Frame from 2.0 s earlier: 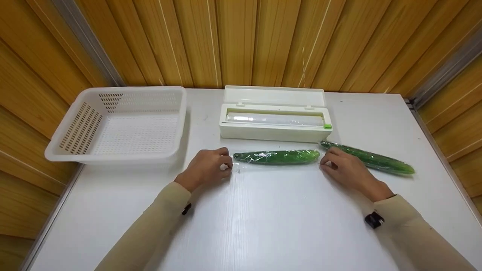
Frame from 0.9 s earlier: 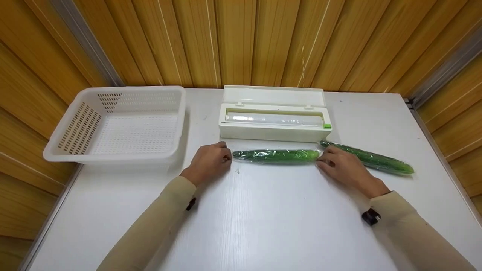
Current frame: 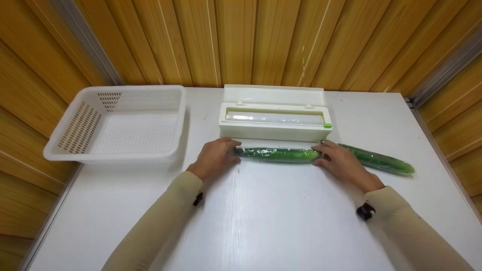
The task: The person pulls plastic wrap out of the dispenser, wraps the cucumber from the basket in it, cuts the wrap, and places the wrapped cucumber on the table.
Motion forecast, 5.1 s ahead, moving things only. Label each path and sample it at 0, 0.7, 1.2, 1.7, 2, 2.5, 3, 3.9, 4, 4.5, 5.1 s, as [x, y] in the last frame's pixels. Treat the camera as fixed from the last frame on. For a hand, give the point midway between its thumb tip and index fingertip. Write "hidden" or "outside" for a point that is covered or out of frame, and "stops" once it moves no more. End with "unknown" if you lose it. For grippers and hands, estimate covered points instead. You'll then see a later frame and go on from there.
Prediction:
left hand: [244, 155] [242, 154] [239, 155] [240, 152] [239, 151] [239, 155] [238, 153] [237, 157] [236, 157] [236, 160] [235, 161]
right hand: [317, 157] [316, 160] [318, 165] [318, 166] [318, 167] [316, 170] [316, 175] [322, 169] [321, 168] [315, 158] [319, 161]

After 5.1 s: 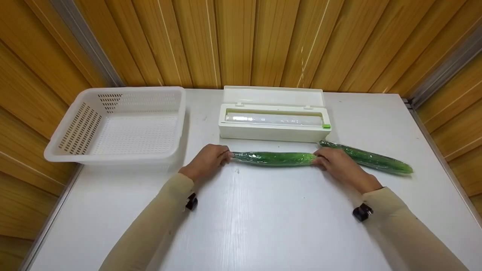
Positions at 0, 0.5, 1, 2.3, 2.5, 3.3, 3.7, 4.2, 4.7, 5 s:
right hand: [318, 161] [318, 165] [318, 168] [318, 175] [318, 174] [315, 167] [318, 168] [319, 169] stops

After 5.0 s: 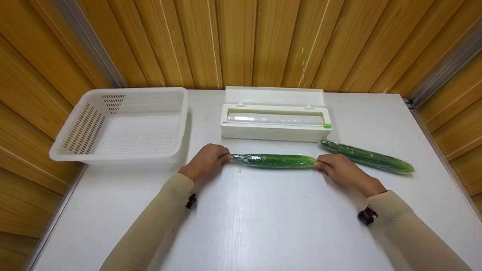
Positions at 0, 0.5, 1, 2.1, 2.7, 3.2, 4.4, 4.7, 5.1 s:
plastic-wrapped green cucumber: [273, 161] [275, 161] [284, 162] [322, 168] [335, 170] [343, 171] [355, 173] [362, 175] [366, 174]
left hand: [233, 163] [236, 161] [245, 164] [279, 168] [291, 169] [301, 170] [315, 168] [321, 170] [325, 170]
right hand: [321, 171] [323, 171] [332, 172] [369, 179] [383, 182] [392, 183] [402, 182] [409, 183] [414, 184]

